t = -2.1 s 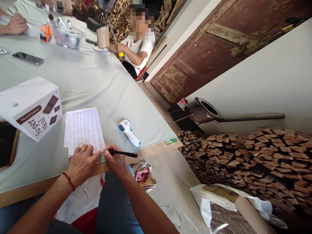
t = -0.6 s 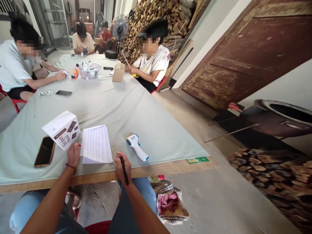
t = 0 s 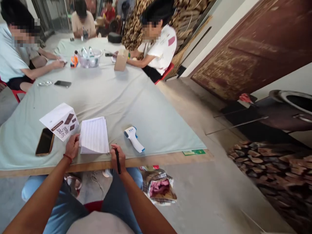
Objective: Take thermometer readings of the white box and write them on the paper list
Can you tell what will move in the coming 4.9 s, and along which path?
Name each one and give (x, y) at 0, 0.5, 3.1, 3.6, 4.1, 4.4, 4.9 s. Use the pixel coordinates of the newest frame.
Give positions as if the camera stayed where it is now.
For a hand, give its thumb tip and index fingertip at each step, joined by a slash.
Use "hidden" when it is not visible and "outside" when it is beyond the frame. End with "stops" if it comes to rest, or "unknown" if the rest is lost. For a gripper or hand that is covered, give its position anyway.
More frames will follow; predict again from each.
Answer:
black pen: (118, 161) (119, 161) (108, 159) (108, 159) (109, 141) (121, 140) (161, 146)
stapled white paper list: (94, 136) (94, 136) (94, 132) (93, 133) (94, 135) (95, 134) (107, 127)
right hand: (113, 150)/(111, 147) (114, 148)/(111, 145) (107, 149)/(105, 143) (107, 150)/(103, 143) (106, 131)/(102, 128) (112, 125)/(109, 121) (140, 122)/(144, 116)

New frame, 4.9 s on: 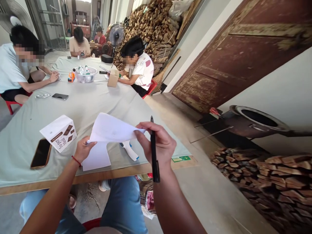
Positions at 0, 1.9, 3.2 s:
black pen: (154, 151) (120, 158) (127, 167)
stapled white paper list: (105, 136) (96, 175) (97, 167)
left hand: (97, 141)/(97, 142) (85, 158)/(98, 166) (87, 157)/(89, 158)
right hand: (136, 131)/(139, 126) (104, 154)/(104, 150) (108, 155)/(108, 159)

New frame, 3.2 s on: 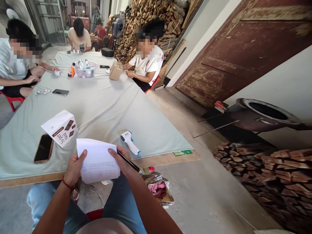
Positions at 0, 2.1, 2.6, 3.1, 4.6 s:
black pen: (127, 161) (116, 157) (117, 158) (122, 167) (134, 170)
stapled white paper list: (97, 161) (99, 153) (100, 154) (103, 157) (103, 159)
right hand: (109, 149)/(109, 153) (113, 148)/(112, 146) (113, 149)/(112, 146) (115, 153)/(113, 151) (120, 155)/(121, 153)

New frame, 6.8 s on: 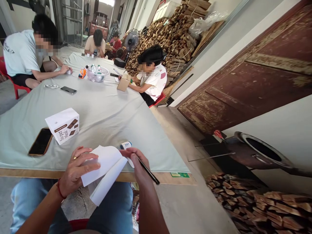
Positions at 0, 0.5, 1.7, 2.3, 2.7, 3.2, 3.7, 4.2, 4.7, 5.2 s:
black pen: (147, 170) (143, 171) (136, 179) (139, 178) (162, 201) (108, 151) (117, 137) (112, 131) (99, 167) (104, 159)
stapled white paper list: (104, 170) (105, 167) (100, 165) (99, 168) (107, 169) (96, 156) stops
left hand: (92, 170)/(100, 167) (76, 152)/(77, 146) (88, 156)/(87, 156) (89, 159)/(84, 159) (76, 169)/(72, 159) (86, 149)/(84, 145) (83, 155)/(82, 151) (84, 146)/(85, 141) (87, 156)/(86, 146) (94, 163)/(95, 151)
right hand: (128, 153)/(125, 150) (119, 152)/(118, 152) (113, 159)/(112, 156) (112, 160)/(111, 156) (119, 169)/(120, 164) (101, 147)/(103, 146) (107, 130)/(107, 129) (108, 123)/(110, 122) (96, 155)/(95, 149) (100, 150)/(98, 146)

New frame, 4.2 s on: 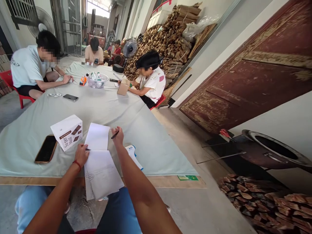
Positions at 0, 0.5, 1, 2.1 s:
black pen: (115, 135) (104, 171) (109, 163) (104, 163)
left hand: (89, 151)/(89, 146) (92, 161)/(91, 151) (99, 168)/(100, 156) (95, 165)/(91, 150)
right hand: (111, 127)/(113, 126) (101, 160)/(99, 154) (104, 155)/(102, 150) (101, 153)/(98, 149)

